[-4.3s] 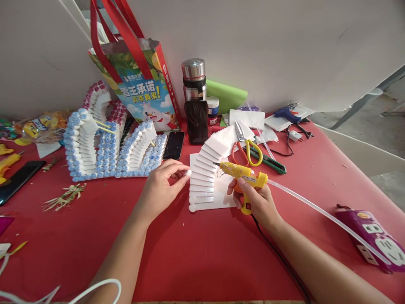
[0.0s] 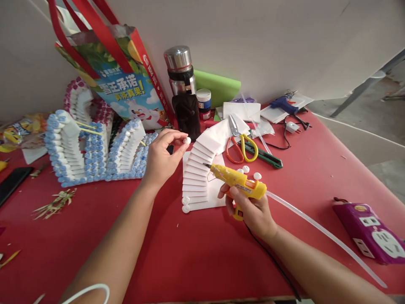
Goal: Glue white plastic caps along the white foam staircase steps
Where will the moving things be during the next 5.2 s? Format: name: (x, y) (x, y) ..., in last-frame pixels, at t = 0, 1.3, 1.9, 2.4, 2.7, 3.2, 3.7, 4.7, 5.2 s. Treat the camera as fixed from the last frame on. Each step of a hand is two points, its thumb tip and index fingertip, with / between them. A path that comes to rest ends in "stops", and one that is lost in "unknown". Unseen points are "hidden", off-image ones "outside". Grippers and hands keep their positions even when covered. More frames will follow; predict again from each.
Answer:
yellow hot glue gun: (240, 182) (241, 180) (241, 180) (240, 180) (239, 180) (247, 166) (293, 172) (282, 189) (282, 189)
white plastic cap: (188, 140) (186, 189) (182, 192) (185, 193) (186, 193) (180, 188) (185, 176) (182, 156) (185, 138)
left hand: (188, 142)/(190, 138) (184, 192)/(188, 188) (181, 196)/(184, 190) (183, 196)/(187, 192) (183, 196)/(188, 192) (178, 193)/(183, 183) (183, 181)/(189, 173) (183, 161)/(185, 153) (186, 142)/(186, 136)
right hand: (233, 190)/(223, 198) (232, 186)/(225, 195) (233, 187)/(225, 196) (231, 186)/(225, 196) (230, 186)/(225, 194) (247, 164)/(233, 175) (298, 167)/(279, 176) (255, 169)/(256, 153) (207, 145)/(219, 134)

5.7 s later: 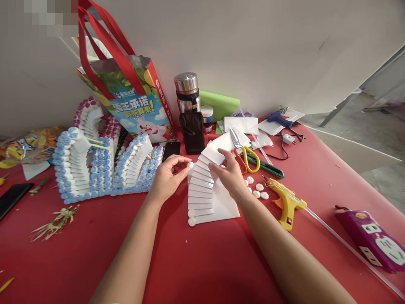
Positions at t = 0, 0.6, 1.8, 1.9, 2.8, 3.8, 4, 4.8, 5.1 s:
white plastic cap: (190, 165) (194, 172) stops
left hand: (192, 167)/(192, 162) (196, 174)/(196, 170) (190, 169)/(192, 166) (191, 168)/(194, 166) (191, 169)/(194, 168) (190, 167)/(195, 169) (191, 165)/(194, 169) (188, 167)/(193, 168) (187, 166)/(193, 168)
right hand: (212, 163)/(217, 150) (211, 163)/(218, 150) (213, 161)/(219, 149) (215, 161)/(221, 145) (196, 175)/(195, 173) (211, 166)/(208, 163) (207, 166)/(207, 164) (195, 174)/(195, 175) (194, 178)/(197, 172)

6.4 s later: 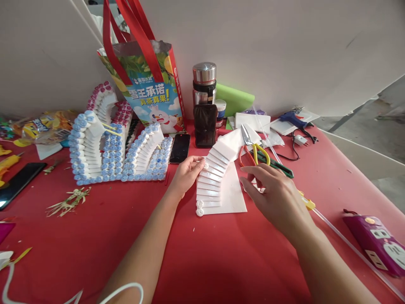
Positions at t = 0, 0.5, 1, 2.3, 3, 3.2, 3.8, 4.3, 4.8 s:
yellow hot glue gun: (306, 201) (306, 201) (306, 201) (316, 202) (337, 199) (343, 194) (374, 202) (319, 179) (236, 187)
white plastic cap: (248, 187) (248, 187) (248, 187) (235, 193) (253, 194) (254, 193) (232, 179) (210, 165) (197, 178)
left hand: (206, 161)/(205, 161) (210, 162)/(206, 158) (205, 154)/(201, 150) (243, 199)/(240, 192) (256, 194)/(263, 193) (254, 195)/(262, 193) (274, 183)/(278, 190) (215, 167)/(213, 160) (197, 181)/(196, 173)
right hand: (247, 177)/(241, 174) (287, 187)/(283, 184) (302, 213)/(319, 234) (300, 210)/(307, 215) (312, 208)/(317, 200) (313, 200)/(317, 195) (332, 200)/(326, 189) (301, 180)/(283, 189) (226, 192)/(233, 211)

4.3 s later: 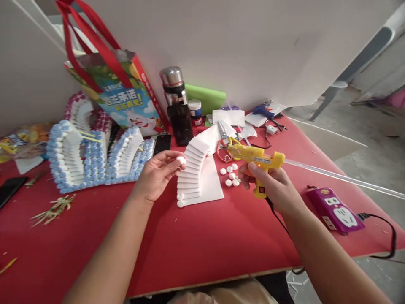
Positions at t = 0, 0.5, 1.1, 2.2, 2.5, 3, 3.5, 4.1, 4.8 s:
yellow hot glue gun: (258, 160) (204, 175) (205, 177) (205, 178) (204, 178) (206, 177) (205, 178) (205, 178) (246, 166)
white plastic cap: (182, 160) (174, 174) stops
left hand: (182, 162)/(182, 156) (171, 176)/(172, 170) (173, 174)/(174, 169) (172, 175)/(173, 170) stops
right hand: (250, 163)/(241, 173) (194, 182)/(203, 199) (195, 184)/(205, 202) (196, 184)/(208, 202) (195, 186)/(206, 205) (196, 185)/(207, 200) (195, 185)/(205, 201) (194, 186)/(205, 201) (243, 164)/(237, 171)

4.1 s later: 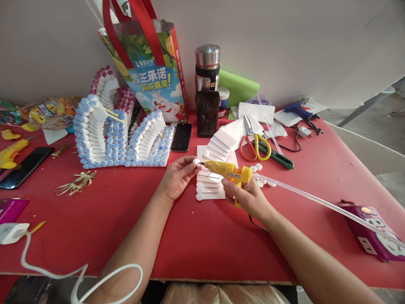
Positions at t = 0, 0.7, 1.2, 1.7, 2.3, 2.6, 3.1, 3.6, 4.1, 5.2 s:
yellow hot glue gun: (232, 173) (281, 167) (300, 181) (290, 183) stops
white plastic cap: (196, 161) (196, 163) (197, 163) (201, 168) (203, 176) (199, 179) (197, 181) (198, 184) stops
left hand: (197, 164)/(196, 158) (196, 166)/(195, 159) (197, 166)/(197, 159) (200, 171)/(201, 164) (203, 180)/(211, 166) (200, 184)/(206, 164) (199, 184)/(204, 162) (200, 188)/(205, 163) (192, 177)/(194, 177) (202, 189)/(196, 190)
right hand: (222, 180)/(230, 198) (281, 164)/(269, 171) (294, 179)/(288, 180) (306, 208)/(312, 198) (211, 180)/(205, 173) (207, 183)/(196, 180) (206, 184)/(197, 179) (205, 188)/(197, 183) (204, 186)/(203, 182) (204, 184)/(201, 184)

